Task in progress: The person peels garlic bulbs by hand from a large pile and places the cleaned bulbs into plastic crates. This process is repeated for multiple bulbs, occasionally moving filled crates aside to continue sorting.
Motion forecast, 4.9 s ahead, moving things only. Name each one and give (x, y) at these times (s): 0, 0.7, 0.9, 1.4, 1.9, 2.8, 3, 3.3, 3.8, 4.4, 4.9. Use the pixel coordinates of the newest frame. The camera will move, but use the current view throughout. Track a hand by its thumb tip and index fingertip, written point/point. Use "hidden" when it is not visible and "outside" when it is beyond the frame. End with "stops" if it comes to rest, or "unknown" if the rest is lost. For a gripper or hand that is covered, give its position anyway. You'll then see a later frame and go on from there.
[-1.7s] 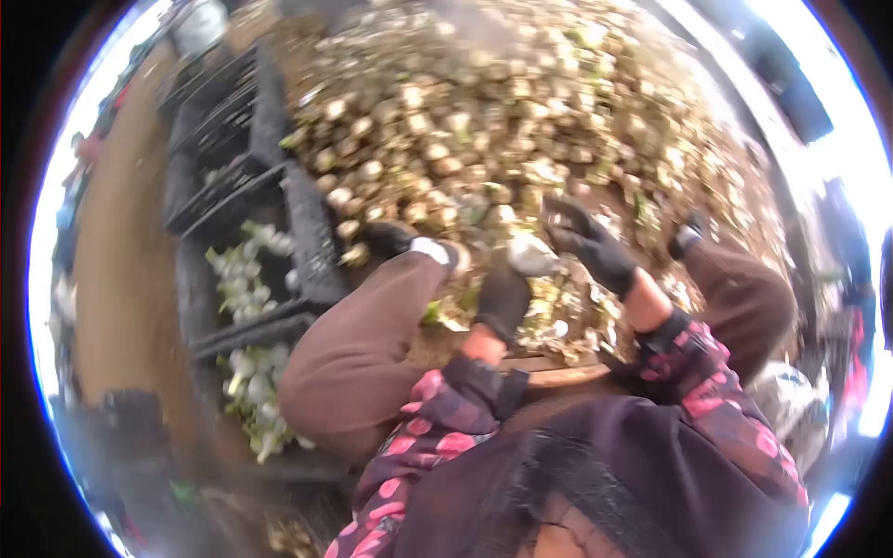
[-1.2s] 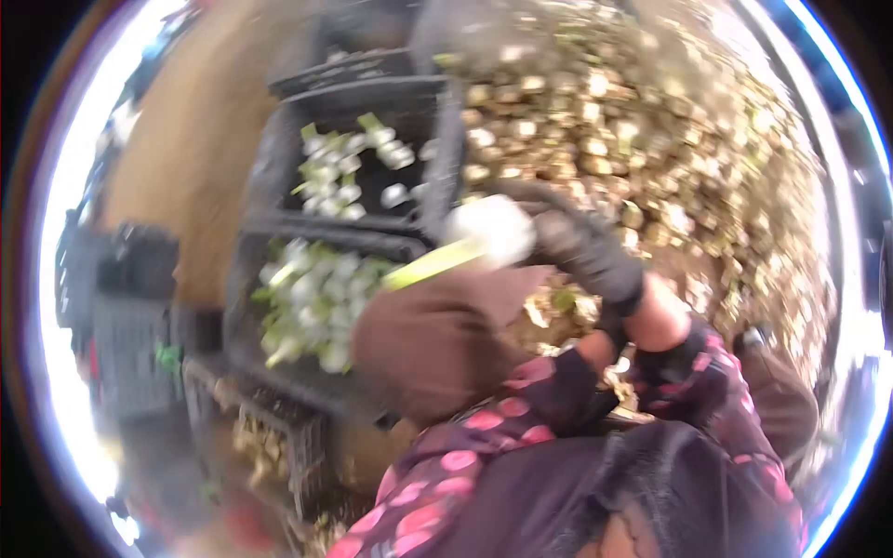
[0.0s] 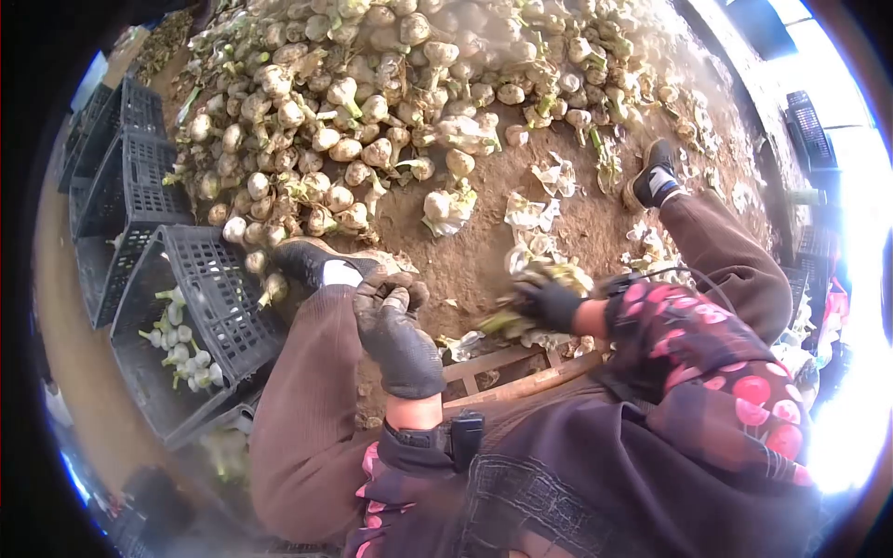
garlic bulb with green stem: hidden hidden hidden hidden hidden hidden hidden hidden hidden (492, 291) (537, 276)
left hand: (401, 292)/(392, 270) (414, 293)/(402, 269) (388, 291)/(376, 265) (435, 346)/(417, 311) (540, 355)/(545, 325) (525, 292)/(520, 266) (471, 256)/(470, 238) (458, 257)/(460, 237) (449, 299)/(448, 273) (485, 307)/(469, 261) (472, 283)/(468, 268)
right hand: (527, 335)/(509, 305) (604, 222)/(599, 204) (617, 271)/(613, 265) (499, 348)/(484, 344) (583, 322)/(575, 304) (482, 9)/(500, 17) (495, 7)/(507, 12) (485, 76)/(504, 53) (502, 138)/(505, 119) (521, 263)/(502, 162) (526, 313)/(544, 234)

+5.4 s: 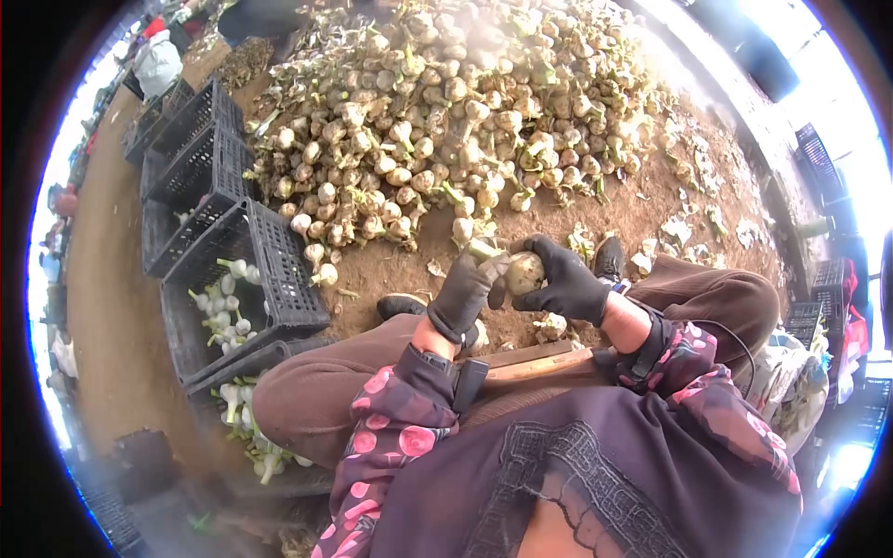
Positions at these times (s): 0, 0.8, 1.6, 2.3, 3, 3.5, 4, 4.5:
garlic bulb with green stem: (522, 272) (523, 250) (516, 241) (514, 245) (518, 265) (525, 264) (585, 230) (514, 245)
left hand: (505, 254)/(513, 255) (494, 257)/(485, 216) (503, 243)/(489, 225) (494, 249)/(490, 228) (506, 267)/(513, 236) (496, 272)/(511, 261) (480, 295)/(476, 289) (520, 262)/(515, 227)
right hand: (520, 298)/(515, 249) (525, 262)/(515, 236) (515, 263)/(524, 205) (516, 270)/(530, 213) (525, 235)/(506, 245) (539, 234)/(514, 233) (609, 204)/(574, 221) (537, 238)/(522, 219)

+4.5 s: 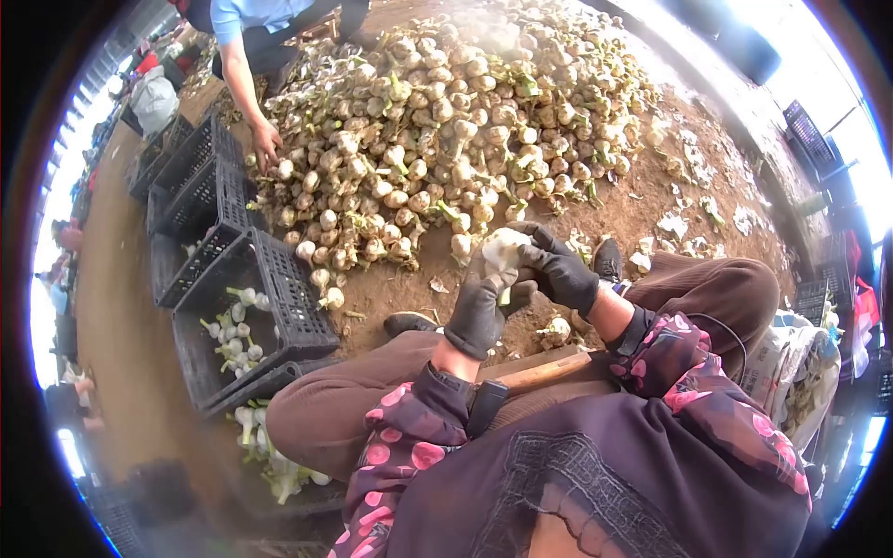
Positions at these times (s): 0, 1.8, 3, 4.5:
garlic bulb with green stem: (505, 252) (475, 247) hidden hidden
garlic bulb with pale stem: (555, 331) (555, 331) hidden (507, 260)
left hand: (511, 268)/(505, 236) (482, 273)/(470, 239) (463, 268)/(457, 251) (497, 262)/(499, 245)
right hand: (526, 244)/(511, 227) (543, 217)/(550, 234) (550, 320)/(545, 312) (510, 279)/(506, 242)

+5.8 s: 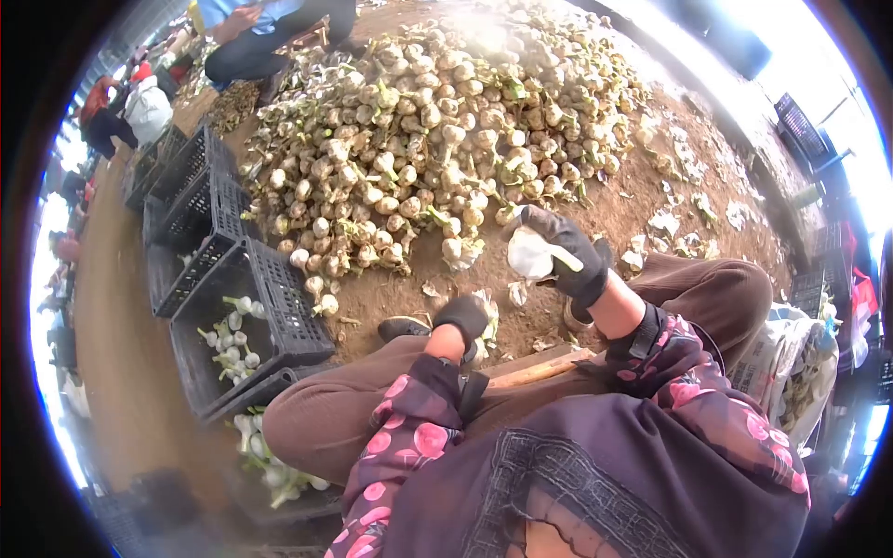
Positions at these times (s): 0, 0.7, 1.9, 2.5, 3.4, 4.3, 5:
garlic bulb with pale stem: (532, 254) (489, 264) (487, 268) (521, 278) (503, 300) (480, 290) (485, 294)
left hand: (486, 310)/(480, 293) (502, 276)/(484, 253) (501, 284)/(482, 259) (503, 313)/(516, 255) (496, 305)/(494, 267) (458, 269)/(492, 278) (468, 275)/(497, 295)
right hand: (529, 233)/(510, 226) (500, 271)/(513, 263) (504, 260)/(508, 254) (523, 250)/(521, 235) (516, 307)/(510, 272) (502, 297)/(502, 288) (505, 293)/(508, 289)

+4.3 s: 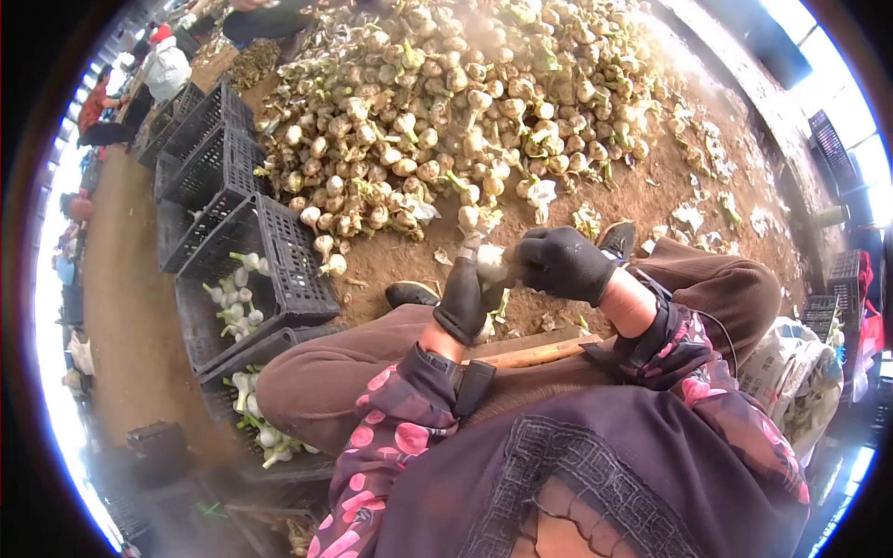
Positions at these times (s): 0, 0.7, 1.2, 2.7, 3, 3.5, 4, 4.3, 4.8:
garlic bulb with pale stem: (493, 264) (498, 268) (510, 270) hidden hidden hidden hidden hidden hidden
garlic bulb with green stem: hidden hidden hidden (472, 209) (480, 232) (487, 230) (495, 234) (509, 236) (501, 225)
left hand: (472, 238)/(507, 252) (482, 246)/(511, 270) (477, 237)/(506, 257) (453, 227)/(465, 206) (468, 222)/(465, 223) (474, 226)/(475, 215) (474, 240)/(484, 202) (479, 248)/(489, 243) (505, 241)/(502, 209)
right hand: (516, 273)/(517, 263) (519, 269)/(523, 265) (523, 244)/(523, 246) (479, 225)/(467, 185) (484, 258)/(478, 201) (490, 251)/(492, 200) (516, 199)/(502, 200) (519, 205)/(497, 207) (522, 213)/(508, 205)

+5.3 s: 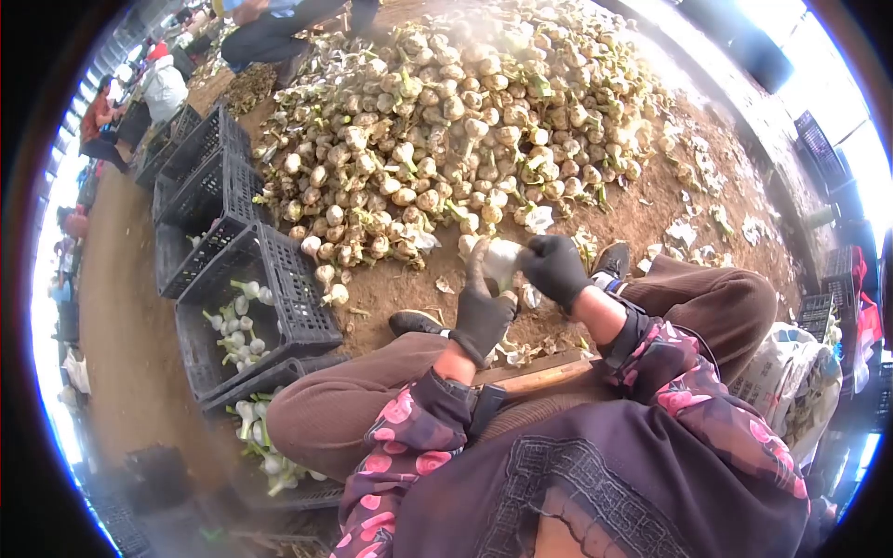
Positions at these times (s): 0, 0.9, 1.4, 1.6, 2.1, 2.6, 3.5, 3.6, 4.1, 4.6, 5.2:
garlic bulb with green stem: (502, 262) (511, 282) (509, 292) (489, 286) (237, 396) hidden hidden hidden hidden hidden hidden
garlic bulb with green stem: hidden hidden hidden hidden hidden hidden (491, 210) (473, 234) (482, 242) (498, 253) (506, 267)
left hand: (510, 288)/(483, 243) (502, 278)/(503, 248) (492, 283)/(497, 248) (476, 288)/(474, 248) (220, 388)/(199, 364) (415, 244)/(405, 223) (477, 275)/(458, 242) (479, 270)/(460, 244) (459, 255)/(466, 253) (471, 264)/(478, 253) (490, 282)/(502, 268)
right hand: (521, 256)/(524, 260) (531, 254)/(532, 265) (531, 264)/(519, 262) (554, 270)/(551, 265) (543, 197)/(551, 193) (526, 156)/(523, 149) (493, 185)/(492, 182) (470, 213)/(468, 208) (476, 268)/(480, 218) (496, 280)/(500, 228) (515, 237)/(501, 242)

